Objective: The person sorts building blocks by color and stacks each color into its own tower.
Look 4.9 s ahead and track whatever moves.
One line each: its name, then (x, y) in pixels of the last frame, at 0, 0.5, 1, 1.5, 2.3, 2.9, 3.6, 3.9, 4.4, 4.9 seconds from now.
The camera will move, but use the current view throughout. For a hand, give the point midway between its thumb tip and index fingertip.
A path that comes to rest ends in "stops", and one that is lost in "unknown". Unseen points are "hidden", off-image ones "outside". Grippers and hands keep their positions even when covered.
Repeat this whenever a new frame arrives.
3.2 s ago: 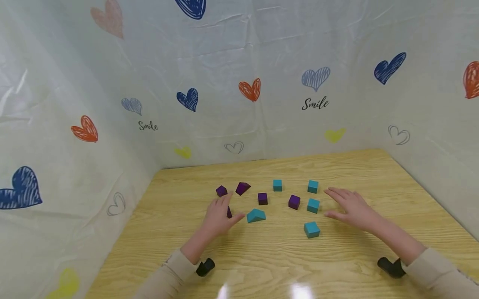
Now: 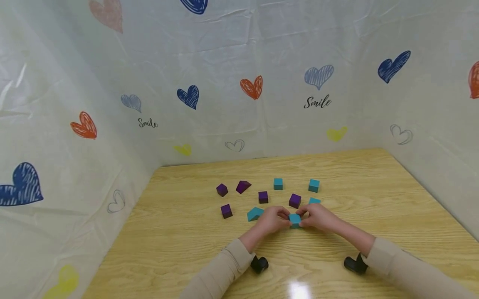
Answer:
teal cube: (295, 221) (287, 215) (283, 213) stops
teal cube: (314, 201) (314, 201) (314, 201) (314, 201) (314, 201) (311, 205) (295, 211) stops
left hand: (291, 222) (282, 215) (279, 213) stops
right hand: (297, 222) (289, 215) (285, 212) (286, 213) (311, 204) (313, 206) (297, 212) (295, 214) stops

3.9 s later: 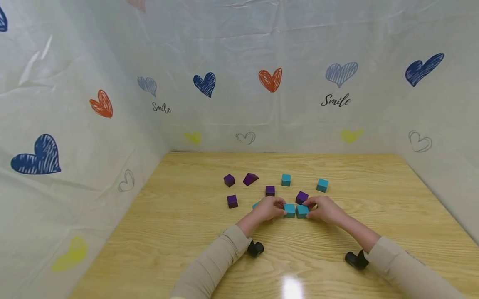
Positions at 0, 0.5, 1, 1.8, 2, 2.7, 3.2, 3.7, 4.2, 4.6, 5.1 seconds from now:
right hand: (304, 213) (302, 213) (301, 213) (302, 211) (302, 212) (301, 213) (303, 211) (317, 186) (322, 183) stops

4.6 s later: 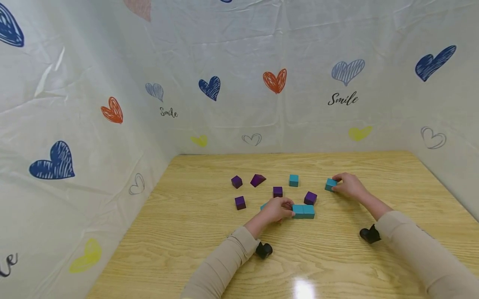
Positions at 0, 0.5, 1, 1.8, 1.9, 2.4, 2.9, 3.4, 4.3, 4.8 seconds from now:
teal cube: (331, 185) (331, 185) (325, 187) (311, 203) stops
right hand: (333, 184) (333, 185) (327, 188) (312, 204) (311, 205) (310, 208) (311, 208) (314, 214) stops

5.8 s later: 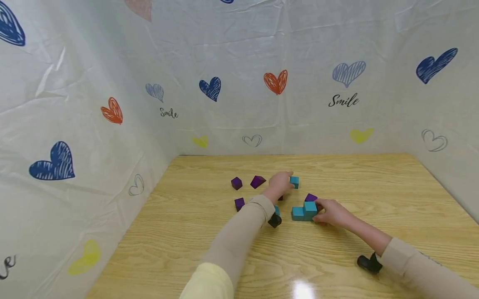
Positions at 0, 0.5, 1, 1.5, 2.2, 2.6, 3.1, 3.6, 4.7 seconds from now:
teal cube: (295, 182) (296, 183) (296, 186) (291, 193) (295, 205) (299, 207) stops
left hand: (293, 180) (294, 183) (293, 185) (291, 194) (296, 206) (298, 208) (301, 209) (301, 208) (295, 197)

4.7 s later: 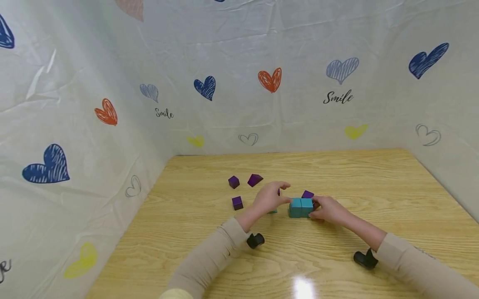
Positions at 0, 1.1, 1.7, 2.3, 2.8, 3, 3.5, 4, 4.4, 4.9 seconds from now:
teal triangular block: (273, 211) (269, 207) (272, 205) (283, 194) (298, 197) (301, 199) stops
left hand: (291, 194) (266, 209) (268, 205) (279, 195) (295, 198) (298, 200) stops

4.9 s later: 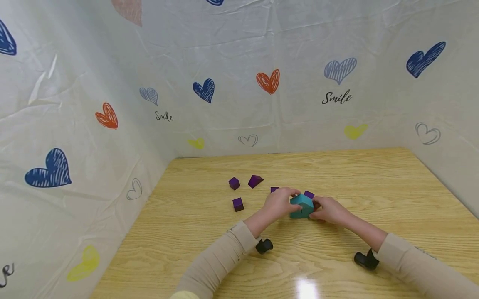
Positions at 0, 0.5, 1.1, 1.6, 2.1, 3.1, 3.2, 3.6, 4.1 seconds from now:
purple cube: (238, 204) (238, 204) (238, 204) (238, 204) (237, 204) (253, 211) (255, 212) stops
left hand: (301, 202) (274, 190) (241, 186) (230, 200) (233, 204) (250, 210) (252, 211) (254, 213) (255, 213)
right hand: (309, 215) (317, 196) (281, 192) (245, 197) (236, 200) (253, 211) (254, 212) (257, 214) (257, 209)

